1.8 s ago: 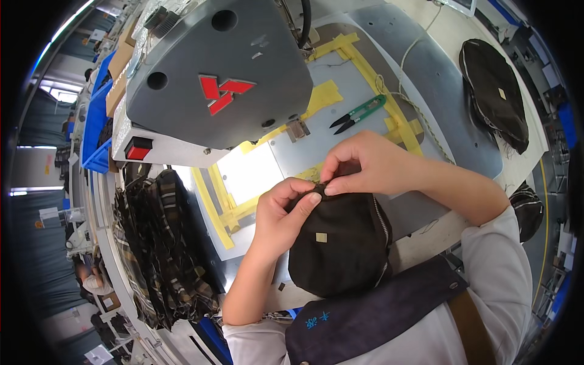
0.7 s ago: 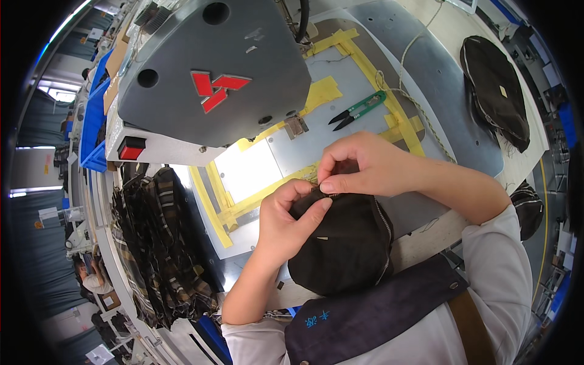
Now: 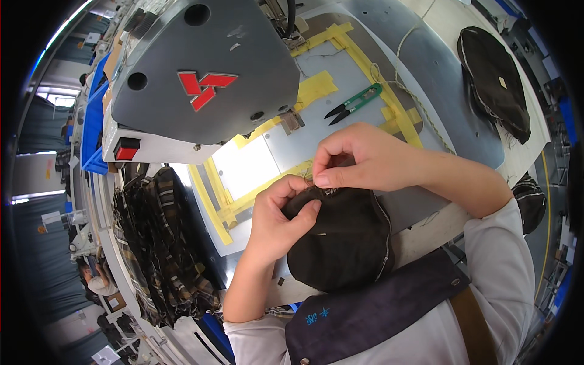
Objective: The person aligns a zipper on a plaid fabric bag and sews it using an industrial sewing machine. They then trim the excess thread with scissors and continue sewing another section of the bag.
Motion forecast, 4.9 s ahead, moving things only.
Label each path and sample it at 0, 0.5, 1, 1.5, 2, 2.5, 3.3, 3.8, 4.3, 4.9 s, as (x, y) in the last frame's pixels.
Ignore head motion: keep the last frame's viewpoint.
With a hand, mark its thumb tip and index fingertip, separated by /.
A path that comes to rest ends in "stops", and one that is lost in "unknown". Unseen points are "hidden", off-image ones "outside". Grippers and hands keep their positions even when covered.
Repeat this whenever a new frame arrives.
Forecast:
dark zippered pouch with plaid lining: (339, 235) (329, 233) (329, 244) (330, 250) (329, 250) (336, 248) (361, 147) (331, 161) (333, 161) (305, 212)
green thread snips: (355, 103) (355, 103) (355, 103) (355, 103) (355, 103) (355, 103) (355, 103) (355, 103) (355, 103) (325, 84)
left hand: (317, 204)/(315, 194) (304, 190)/(297, 185) (298, 212)/(293, 217) (310, 231)/(302, 238) (306, 232)/(300, 245) (309, 224)/(299, 236) (350, 234)/(347, 214) (316, 195)/(300, 187) (311, 194)/(307, 188) (260, 245)/(258, 236)
right hand: (320, 184)/(324, 181) (320, 173)/(313, 165) (336, 199)/(329, 192) (341, 214)/(337, 214) (347, 203)/(335, 202) (343, 217)/(340, 212) (343, 192)/(334, 191) (330, 186)/(317, 169) (327, 172)/(318, 168) (333, 100)/(315, 97)

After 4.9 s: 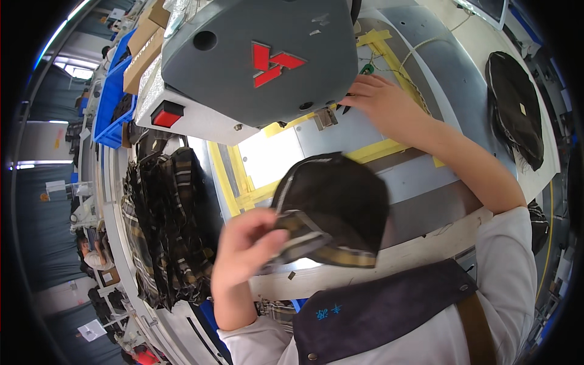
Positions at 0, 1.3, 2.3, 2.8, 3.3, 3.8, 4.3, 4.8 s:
dark zippered pouch with plaid lining: (328, 210) (399, 145) (387, 128) stops
green thread snips: (358, 87) (353, 178) (355, 179) (355, 179) (356, 182) (357, 185) (359, 183) (356, 188)
left hand: (280, 238)/(278, 229) (331, 174)/(330, 176) (334, 193)/(334, 190) (338, 194)/(338, 188) (341, 197)/(339, 191) (343, 201)/(342, 193) (342, 197)/(341, 192) (344, 203)/(342, 197)
right hand: (363, 103)/(346, 98) (364, 201)/(357, 171) (354, 196)/(367, 179) (352, 197)/(368, 181) (354, 200)/(369, 185) (356, 202)/(375, 193) (356, 201)/(373, 192) (357, 203)/(374, 197)

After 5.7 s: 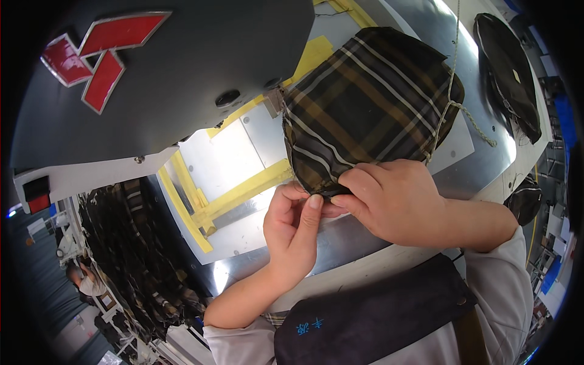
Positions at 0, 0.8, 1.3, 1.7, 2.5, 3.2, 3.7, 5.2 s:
left hand: (314, 197)/(315, 192) (320, 201)/(318, 199) (323, 206)/(323, 202) (321, 203)/(320, 199) (324, 204)/(321, 200) (318, 201)/(322, 192) stops

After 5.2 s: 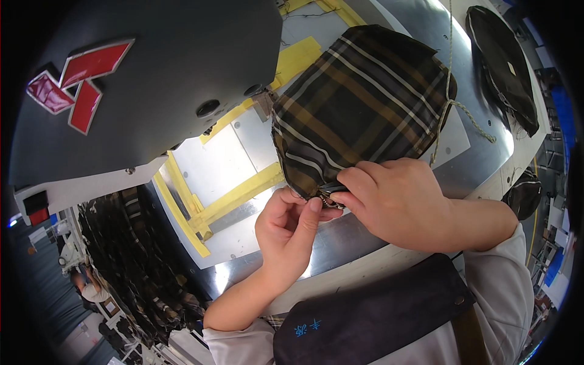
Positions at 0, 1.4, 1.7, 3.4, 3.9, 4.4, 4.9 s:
right hand: (340, 201)/(361, 191) (347, 201)/(352, 181) (348, 201)/(355, 184) (345, 205)/(351, 185) (345, 204)/(352, 186) (345, 201)/(354, 189) (345, 201)/(350, 183)

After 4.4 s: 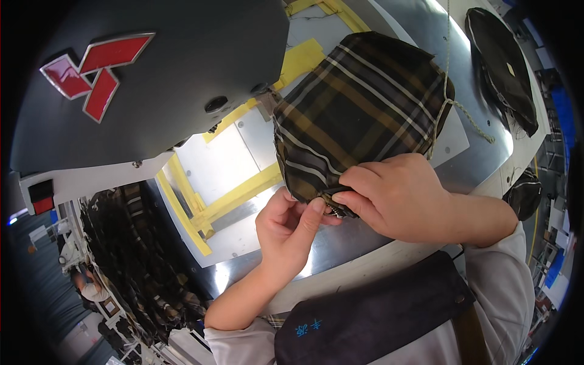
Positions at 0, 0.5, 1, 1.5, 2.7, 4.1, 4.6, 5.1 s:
dark zippered pouch with plaid lining: (361, 111) (361, 113) (362, 115) (363, 113) (362, 112) (362, 222) (354, 220) (352, 220)
green thread snips: (341, 188) (340, 186) (340, 187) (337, 189) (339, 189) (383, 134) (331, 156) (321, 161)
left hand: (319, 200)/(319, 195) (318, 201)/(318, 197) (323, 206)/(326, 195) (322, 200)/(322, 194) (324, 204)/(327, 192) (303, 166)/(304, 164) (297, 165)/(305, 167) (301, 167)/(308, 169)
right hand: (346, 200)/(355, 187) (346, 199)/(351, 181) (345, 199)/(364, 192) (348, 201)/(351, 183) (350, 200)/(355, 184) (367, 155)/(375, 126) (337, 170)/(336, 149) (336, 167)/(337, 151)

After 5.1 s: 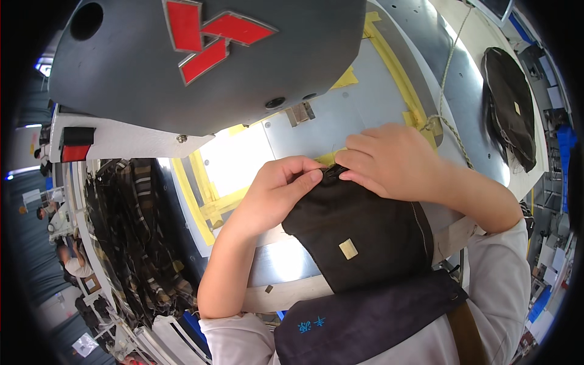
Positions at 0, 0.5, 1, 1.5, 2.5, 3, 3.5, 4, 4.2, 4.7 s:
green thread snips: (338, 171) (353, 240) (345, 157) (340, 159) (361, 166) (332, 183) (395, 124) (350, 168) (341, 165) (370, 148)
left hand: (318, 173)/(323, 176) (309, 159)/(312, 159) (312, 162)/(316, 164) (313, 166)/(318, 166) (309, 160)/(314, 164) (313, 158)/(317, 162) (314, 158)/(317, 161) (317, 159)/(320, 163) (319, 160)/(318, 161) (324, 161)/(321, 155)
right hand: (350, 178)/(353, 163) (352, 245)/(348, 222) (345, 167)/(351, 150) (344, 169)/(351, 154) (348, 180)/(341, 154) (341, 175)/(333, 162) (376, 104)/(365, 114) (348, 176)/(337, 157) (343, 172)/(338, 154) (347, 155)/(348, 159)

